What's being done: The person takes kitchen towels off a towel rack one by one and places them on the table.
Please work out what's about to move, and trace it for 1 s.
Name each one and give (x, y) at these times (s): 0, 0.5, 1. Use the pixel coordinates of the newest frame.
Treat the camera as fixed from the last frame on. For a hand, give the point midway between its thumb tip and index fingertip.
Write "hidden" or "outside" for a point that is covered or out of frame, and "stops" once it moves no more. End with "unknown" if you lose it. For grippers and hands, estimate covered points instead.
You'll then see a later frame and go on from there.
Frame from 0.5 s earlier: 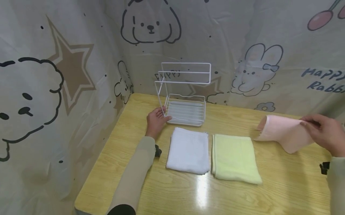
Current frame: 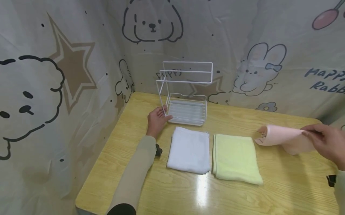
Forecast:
pink towel: (285, 138) (279, 145) (281, 152)
right hand: (300, 130) (297, 145) (292, 164)

